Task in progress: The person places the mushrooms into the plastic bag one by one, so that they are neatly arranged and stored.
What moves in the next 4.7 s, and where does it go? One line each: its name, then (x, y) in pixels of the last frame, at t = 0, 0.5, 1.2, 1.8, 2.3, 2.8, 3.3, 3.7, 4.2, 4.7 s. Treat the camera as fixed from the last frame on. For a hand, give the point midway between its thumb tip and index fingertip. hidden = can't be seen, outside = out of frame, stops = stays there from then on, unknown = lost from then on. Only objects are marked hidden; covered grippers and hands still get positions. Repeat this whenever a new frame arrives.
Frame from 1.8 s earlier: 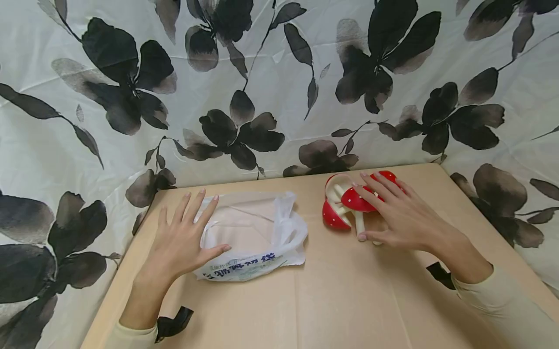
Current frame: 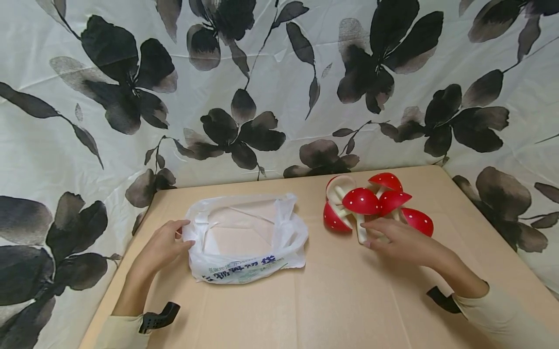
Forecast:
red-capped toy mushroom: (360, 208) (360, 208) (361, 205) (364, 198) (365, 190) (361, 183) (348, 176) (339, 173) (333, 175) (330, 174)
right hand: (362, 237) (358, 233) (359, 226) (364, 216) (365, 206) (362, 196) (354, 190) (349, 186) (343, 186) (337, 189)

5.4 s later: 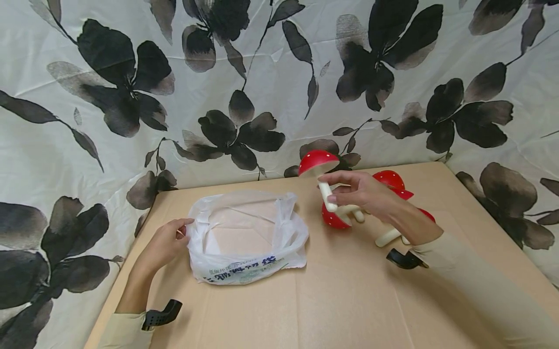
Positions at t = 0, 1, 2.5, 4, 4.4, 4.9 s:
red-capped toy mushroom: (321, 173) (282, 175) (225, 201) (212, 207) stops
right hand: (324, 190) (284, 189) (222, 215) (207, 223) (207, 230) (205, 229)

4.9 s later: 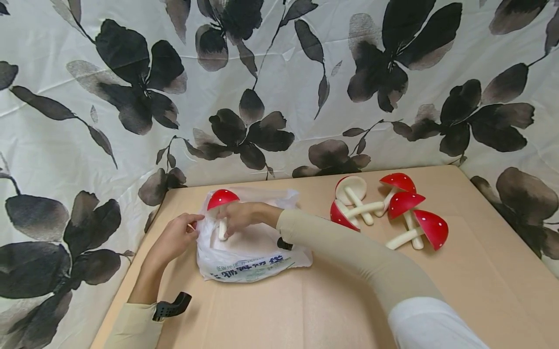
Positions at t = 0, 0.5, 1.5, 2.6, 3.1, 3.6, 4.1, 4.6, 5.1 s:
right hand: (217, 229) (223, 228) (222, 228) (233, 233) (255, 235) (269, 231) (287, 214) (326, 209) (348, 210)

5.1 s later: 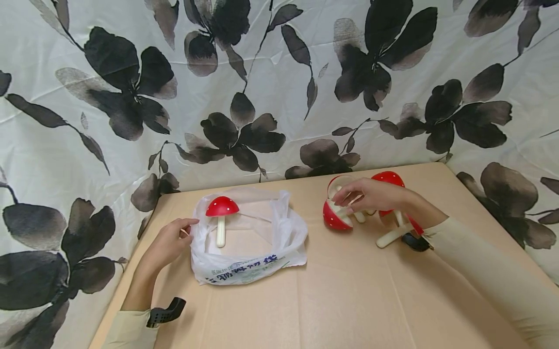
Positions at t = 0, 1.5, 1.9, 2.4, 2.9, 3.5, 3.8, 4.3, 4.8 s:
red-capped toy mushroom: (340, 215) (341, 210) (341, 209) (336, 200) (334, 191) (327, 186) (322, 181) (302, 176) (274, 180)
right hand: (339, 208) (351, 209) (352, 207) (348, 204) (344, 202) (333, 194) (327, 189) (307, 185) (280, 191)

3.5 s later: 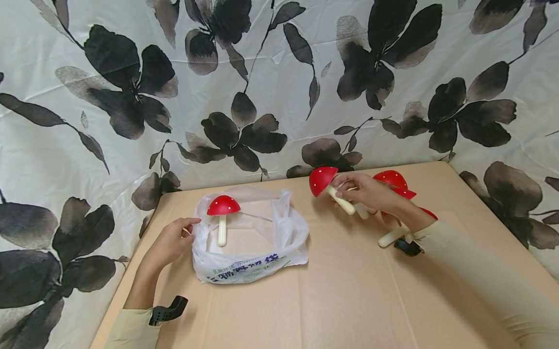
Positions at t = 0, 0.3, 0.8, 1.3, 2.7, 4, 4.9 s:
red-capped toy mushroom: (328, 186) (324, 182) (304, 177) (276, 180) (234, 199) (248, 204) (247, 209)
right hand: (334, 193) (328, 188) (309, 184) (281, 190) (234, 213) (245, 220) (242, 223)

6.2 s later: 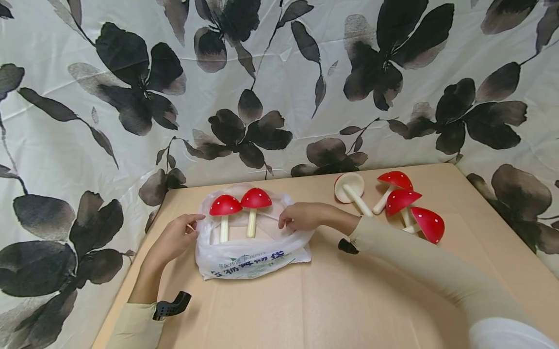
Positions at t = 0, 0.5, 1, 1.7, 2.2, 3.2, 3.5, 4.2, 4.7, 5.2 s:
right hand: (283, 230) (285, 223) (306, 210) (334, 201) (350, 197) (354, 199) (354, 199) (352, 196) stops

